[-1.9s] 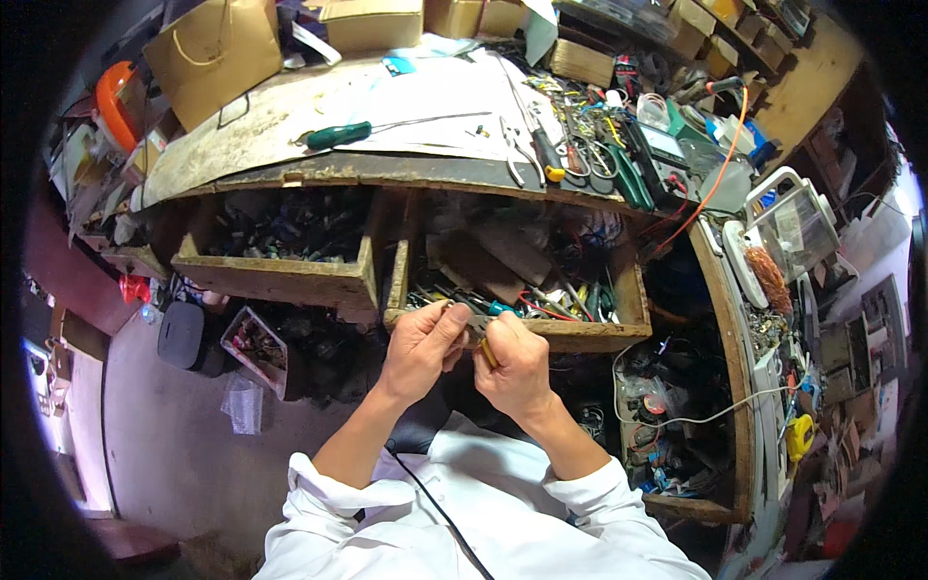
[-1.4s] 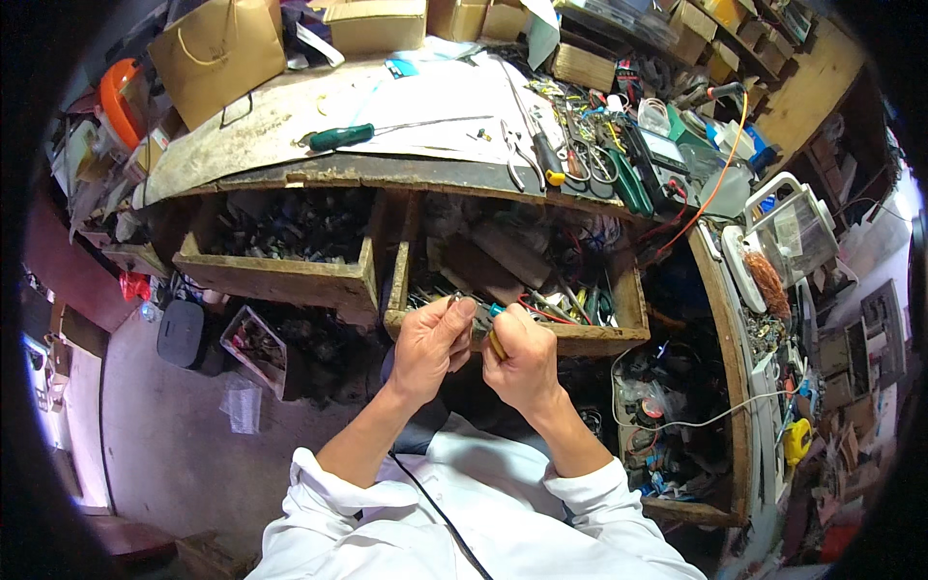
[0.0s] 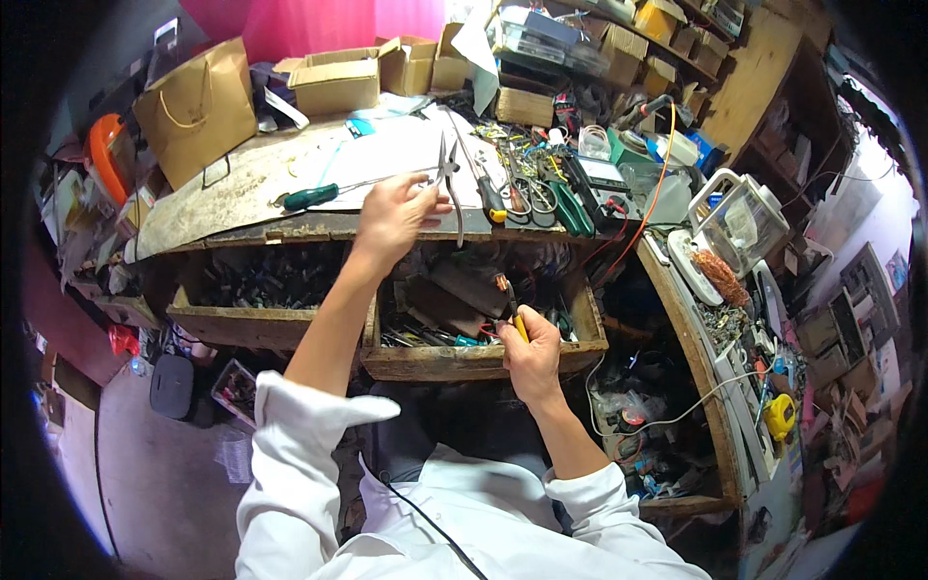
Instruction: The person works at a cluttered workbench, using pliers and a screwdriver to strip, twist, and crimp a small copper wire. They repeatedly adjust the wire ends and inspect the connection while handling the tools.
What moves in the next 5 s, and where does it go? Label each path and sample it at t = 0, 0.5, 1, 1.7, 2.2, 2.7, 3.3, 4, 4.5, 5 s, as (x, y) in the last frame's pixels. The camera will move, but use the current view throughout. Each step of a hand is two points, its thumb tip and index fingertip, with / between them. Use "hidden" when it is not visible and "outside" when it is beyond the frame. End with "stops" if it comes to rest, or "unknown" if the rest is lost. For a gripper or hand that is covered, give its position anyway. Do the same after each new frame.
yellow-handled cutting pliers: (519, 322) (509, 319) (502, 322) (491, 329) (491, 332) (493, 338) (496, 345) (490, 338) (495, 333) (488, 340)
silver needle-nose pliers: (445, 181) (445, 334) (468, 345) (463, 337) (462, 336) (460, 343) (451, 349) (434, 347) stops
small copper wire coil: (502, 281) (491, 278) (481, 283) (472, 290) (472, 292) (474, 301) (472, 311) (462, 302) (466, 301) (458, 307)
left hand: (439, 192)/(440, 195) (437, 338)/(452, 347) (467, 359)/(467, 372) (471, 348)/(464, 362) (467, 345)/(467, 358) (469, 351)/(469, 367) (457, 359)/(455, 372) (443, 357)/(449, 359) (439, 362)/(446, 362) (439, 365)/(447, 368)
right hand: (500, 325)/(512, 341) (500, 317)/(514, 332) (495, 326)/(505, 332) (482, 341)/(494, 341) (481, 343)/(495, 345) (485, 348)/(498, 349) (495, 356)/(500, 352) (484, 347)/(495, 345) (476, 347)/(486, 344) (469, 351)/(483, 355)

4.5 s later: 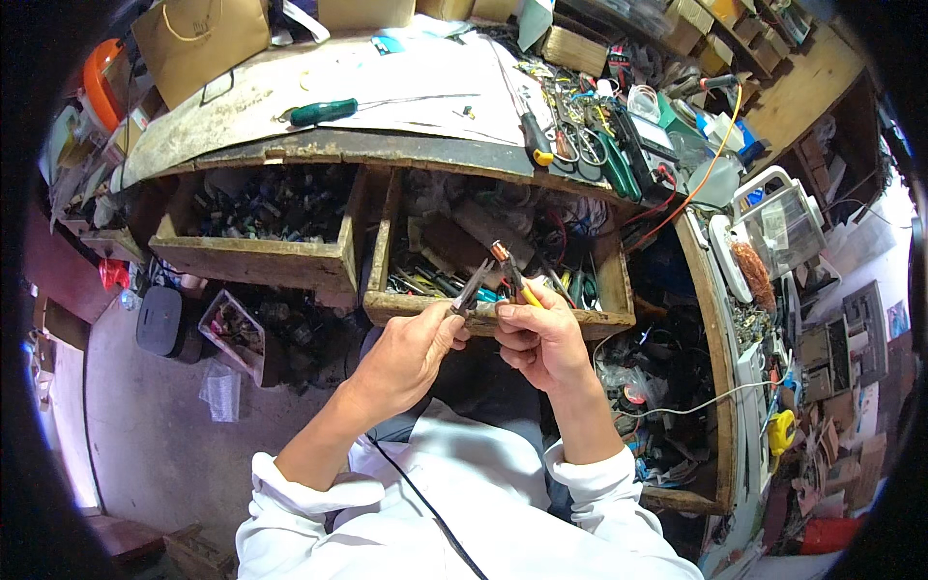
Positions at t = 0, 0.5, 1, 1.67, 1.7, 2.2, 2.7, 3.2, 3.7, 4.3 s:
yellow-handled cutting pliers: (528, 293) (518, 299) (507, 307) (544, 285) (538, 281) (556, 267) (556, 267) (556, 257) (549, 260) (531, 242)
silver needle-nose pliers: (457, 307) (456, 311) (457, 314) (429, 121) (416, 117) (401, 105) stops
long green-handled screwdriver: (367, 103) (367, 103) (367, 103) (367, 103) (367, 103) (369, 104) (390, 93) (425, 296) (426, 295) (412, 284)
small copper wire coil: (499, 251) (488, 257) (477, 264) (526, 240) (517, 235) (542, 224) (541, 226) (540, 217) (531, 219) (506, 206)
left hand: (458, 319)/(464, 318) (458, 323)/(465, 325) (456, 326)/(464, 332) (424, 134)/(420, 124) (413, 125)/(408, 116) (341, 112)/(332, 110) (341, 150)/(331, 137) (371, 345)/(370, 315) (377, 341)/(375, 311) (362, 335)/(362, 306)
right hand: (505, 306)/(516, 305) (494, 310)/(509, 316) (485, 316)/(494, 326) (515, 290)/(533, 299) (511, 288)/(530, 295) (545, 279)/(555, 280) (539, 275)/(553, 279) (535, 266)/(551, 270) (526, 271)/(546, 278) (509, 255)/(527, 258)

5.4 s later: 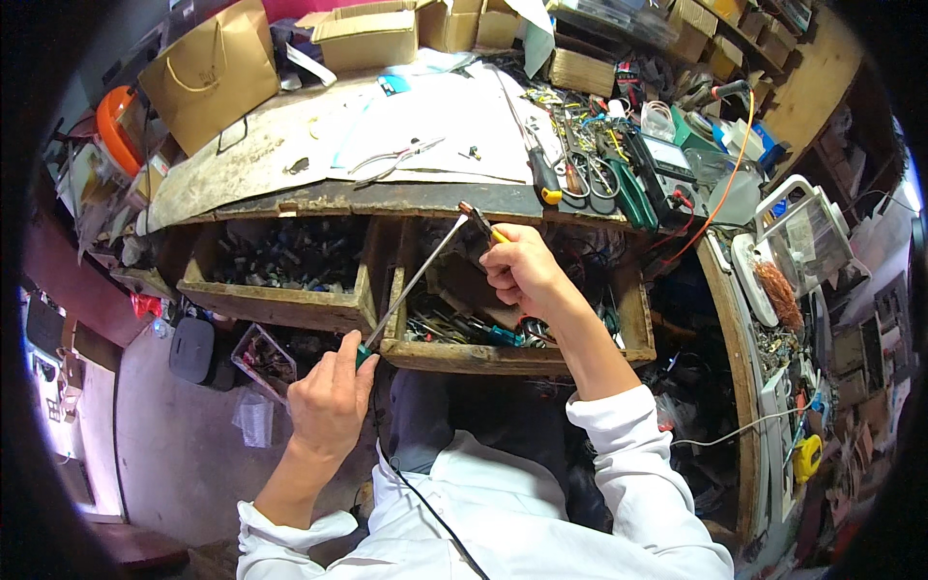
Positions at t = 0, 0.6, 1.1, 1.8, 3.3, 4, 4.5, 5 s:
long green-handled screwdriver: (392, 310) (397, 309) (394, 308) (396, 308) (383, 294) (382, 290) (383, 291) (382, 279)
left hand: (368, 361)/(356, 333) (371, 360)/(362, 343) (374, 359)/(358, 327) (377, 357)/(366, 338) (359, 332)/(350, 305) (357, 322)/(354, 310) (367, 324)/(356, 303) (359, 320)/(364, 283)

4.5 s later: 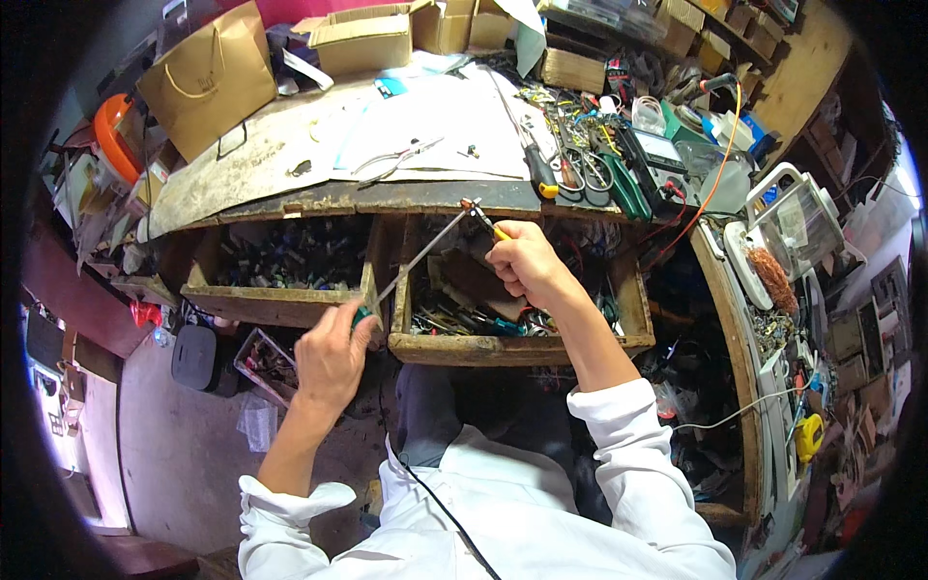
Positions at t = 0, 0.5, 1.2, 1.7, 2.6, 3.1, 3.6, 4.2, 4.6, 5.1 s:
yellow-handled cutting pliers: (500, 235) (500, 235) (500, 239) (508, 228) (508, 290) (497, 332) (489, 341) (480, 348) (480, 354) (492, 338)
long green-handled screwdriver: (392, 286) (392, 273) (387, 270) (382, 270) (326, 163) stops
small copper wire coil: (467, 204) (468, 204) (469, 203) (488, 191) (468, 253) (446, 304) (443, 313) (443, 315) (444, 322) (455, 311)
left hand: (375, 319)/(363, 299) (368, 316)/(372, 279) (360, 303)/(360, 285) (343, 312)/(339, 279) (433, 244)/(447, 248) (445, 317)/(447, 301) (442, 324)/(444, 308) (441, 329)/(440, 313) (435, 334)/(439, 318) (451, 326)/(447, 292)
right hand: (488, 258)/(506, 252) (489, 257)/(504, 253) (487, 259)/(500, 257) (492, 247)/(511, 239) (511, 304)/(523, 307) (501, 335)/(512, 346) (488, 349)/(501, 347) (471, 361)/(468, 364) (466, 361)/(474, 370) (471, 344)/(487, 351)

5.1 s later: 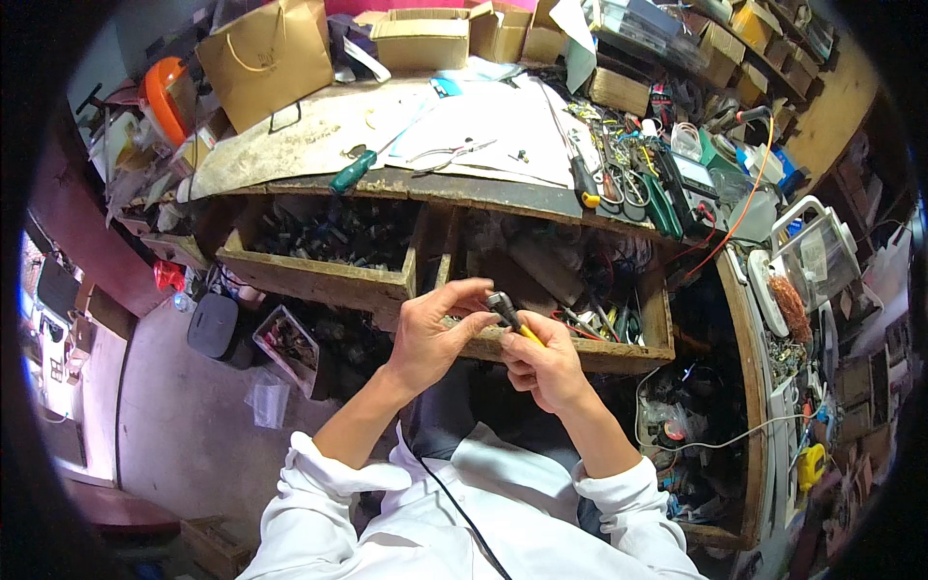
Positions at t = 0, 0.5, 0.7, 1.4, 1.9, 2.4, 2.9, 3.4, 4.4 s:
yellow-handled cutting pliers: (525, 331) (569, 298) (571, 299) (566, 295) (556, 309) (544, 323) (545, 328) (537, 345) (530, 338)
silver needle-nose pliers: (452, 154) (446, 150) (431, 141) (480, 308) (510, 329) (507, 333) (507, 335) (495, 346) (491, 344)
small copper wire coil: (493, 300) (547, 261) (550, 263) (547, 257) (539, 274) (524, 287) (525, 295) (513, 312) (503, 302)
left hand: (487, 315)/(487, 282) (439, 159)/(422, 152) (427, 151)/(418, 147) (456, 308)/(467, 318) (490, 334)/(499, 343) (491, 336)/(498, 344) (490, 355)/(517, 343) (495, 364)/(499, 379) (509, 367)/(512, 371)
right hand: (505, 333)/(519, 342) (560, 300)/(567, 298) (563, 301)/(569, 297) (549, 293)/(565, 306) (539, 308)/(556, 325) (524, 324)/(536, 337) (527, 334)/(524, 338) (516, 352)/(516, 351) (516, 346)/(519, 351)

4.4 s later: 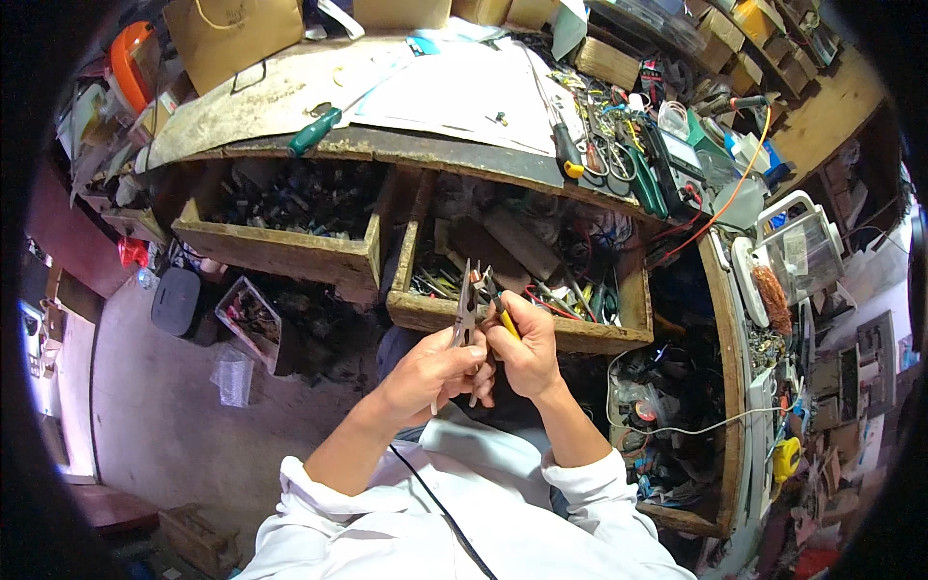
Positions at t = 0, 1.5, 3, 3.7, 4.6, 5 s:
yellow-handled cutting pliers: (505, 316) (499, 319) (512, 278) (544, 152) (504, 226) (566, 219)
silver needle-nose pliers: (463, 323) (451, 323) (438, 279) (416, 297) (438, 286) (441, 285)
small copper wire coil: (476, 275) (475, 285) (458, 235) (438, 252) (463, 239) (516, 215)
left hand: (481, 348)/(485, 352) (463, 337)/(465, 326) (450, 298)/(439, 301) (437, 324)/(417, 329) (457, 309)/(456, 313) (438, 306)/(447, 290)
right hand: (489, 325)/(493, 330) (479, 332)/(487, 334) (507, 291)/(513, 288) (533, 158)/(540, 155) (467, 237)/(491, 246) (524, 215)/(535, 225)

